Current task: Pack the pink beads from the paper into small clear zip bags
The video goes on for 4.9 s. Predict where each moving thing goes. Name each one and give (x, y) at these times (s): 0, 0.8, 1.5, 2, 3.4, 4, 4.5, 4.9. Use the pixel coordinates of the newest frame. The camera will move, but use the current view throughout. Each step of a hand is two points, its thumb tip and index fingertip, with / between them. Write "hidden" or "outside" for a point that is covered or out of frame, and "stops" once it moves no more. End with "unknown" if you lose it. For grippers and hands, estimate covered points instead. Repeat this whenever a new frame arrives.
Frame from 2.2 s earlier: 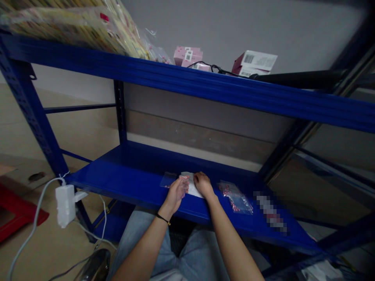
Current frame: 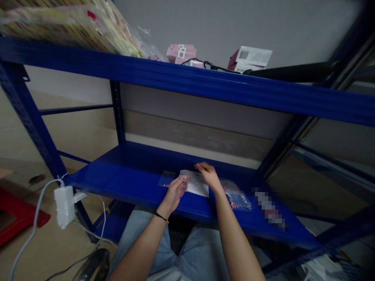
small clear zip bag: (184, 182) (182, 181) (181, 182) (183, 187) (180, 242) (197, 240) (247, 203) (246, 205)
left hand: (183, 177)/(187, 177) (181, 176)/(187, 177) (181, 176)/(187, 177) (182, 180)/(192, 186) (185, 223)/(184, 231) (182, 220)/(178, 228) (168, 197)/(172, 194) (171, 198)/(170, 183)
right hand: (197, 165)/(193, 167) (197, 171)/(194, 171) (190, 166)/(187, 168) (191, 187)/(188, 187) (185, 223)/(185, 228) (203, 219)/(204, 226) (252, 200)/(250, 199) (253, 202)/(254, 198)

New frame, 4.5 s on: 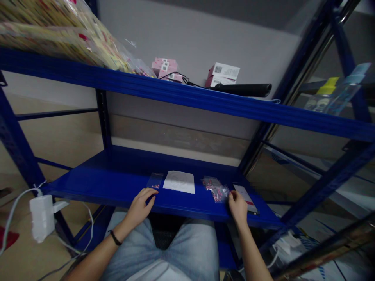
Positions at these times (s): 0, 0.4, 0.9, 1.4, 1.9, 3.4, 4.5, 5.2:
small clear zip bag: (155, 181) (155, 181) (163, 198) (166, 216) (171, 219) (169, 230) (167, 204) (183, 185)
left hand: (155, 196)/(159, 193) (158, 197)/(157, 184) (159, 205)/(161, 204) (160, 204)/(161, 200) (171, 217)/(173, 219) (165, 231)/(162, 242) (172, 207)/(174, 199) (182, 187)/(186, 182)
right hand: (230, 193)/(230, 193) (231, 194)/(233, 191) (190, 205)/(188, 197) (176, 216)/(176, 215) (170, 217)/(171, 221) (171, 236)/(169, 244) (189, 194)/(183, 194) (190, 181)/(188, 184)

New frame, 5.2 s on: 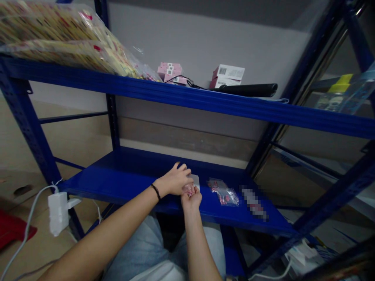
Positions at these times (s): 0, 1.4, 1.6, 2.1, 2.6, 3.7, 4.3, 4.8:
small clear zip bag: (229, 197) (225, 194) (229, 193) (183, 191) (181, 189) (182, 202) (175, 204) (193, 192)
small clear zip bag: (189, 186) (159, 172) stops
left hand: (187, 189)/(191, 183) (182, 193)/(184, 183) (183, 193)/(185, 179) (186, 192)/(189, 188) (181, 193)/(180, 189) (179, 204)/(180, 207) (182, 213)/(182, 196) (193, 196)/(193, 194)
right hand: (196, 182)/(193, 185) (234, 194)/(234, 195) (237, 191)/(236, 193) (186, 192)/(185, 190) (180, 194)/(178, 195) (182, 210)/(178, 214) (189, 197)/(187, 196) (198, 192)/(195, 189)

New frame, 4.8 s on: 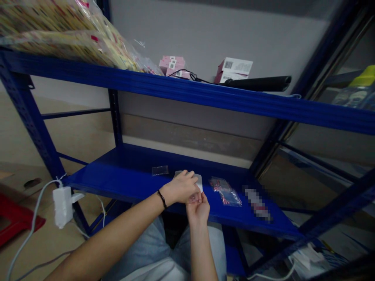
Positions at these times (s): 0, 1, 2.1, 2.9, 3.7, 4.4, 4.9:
small clear zip bag: (194, 191) hidden (161, 170) stops
small clear zip bag: (231, 197) (231, 197) (230, 190) (180, 189) (182, 195) (180, 205) (178, 213)
left hand: (195, 195)/(195, 193) (171, 176)/(169, 168) (176, 183)/(178, 181) (181, 193)/(184, 193) (181, 196)/(184, 199) (174, 199)/(174, 207) (184, 228)/(187, 198)
right hand: (199, 191)/(197, 187) (187, 172)/(188, 174) (238, 190)/(235, 192) (182, 195)/(182, 194) (183, 196)/(180, 199) (186, 204)/(180, 207) (183, 213)/(181, 212)

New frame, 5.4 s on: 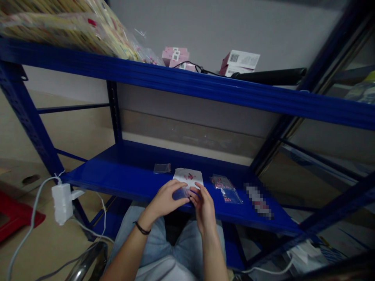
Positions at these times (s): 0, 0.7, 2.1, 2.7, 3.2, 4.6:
small clear zip bag: (182, 192) (189, 181) (163, 168) stops
small clear zip bag: hidden hidden (224, 182) (227, 178) (191, 186) (185, 195)
left hand: (189, 200)/(190, 187) (188, 188)/(193, 178) (172, 175)/(169, 167) (183, 177)/(187, 172) (194, 189)/(197, 187) (179, 195)/(180, 200)
right hand: (201, 186)/(195, 184) (204, 185)/(202, 182) (227, 176)/(229, 179) (233, 176)/(232, 178) (195, 188)/(193, 190) (188, 195)/(186, 194)

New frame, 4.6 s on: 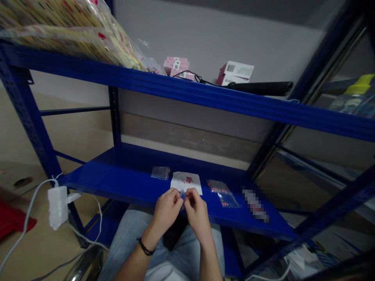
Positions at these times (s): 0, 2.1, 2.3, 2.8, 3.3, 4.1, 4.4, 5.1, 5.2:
small clear zip bag: (183, 197) (163, 167) (167, 166) (165, 171) stops
left hand: (178, 198)/(179, 203) (165, 170)/(164, 161) (169, 176)/(167, 166) (172, 181)/(169, 170) (178, 181)/(175, 168) (201, 209)/(210, 203) (190, 188)/(198, 186) (172, 235)/(173, 239) (172, 234)/(172, 240)
right hand: (186, 198)/(184, 197) (200, 165)/(201, 167) (191, 168)/(192, 171) (198, 169)/(197, 171) (228, 187)/(228, 188) (242, 202)/(240, 202) (235, 188)/(233, 188) (196, 230)/(193, 232) (194, 228)/(191, 232)

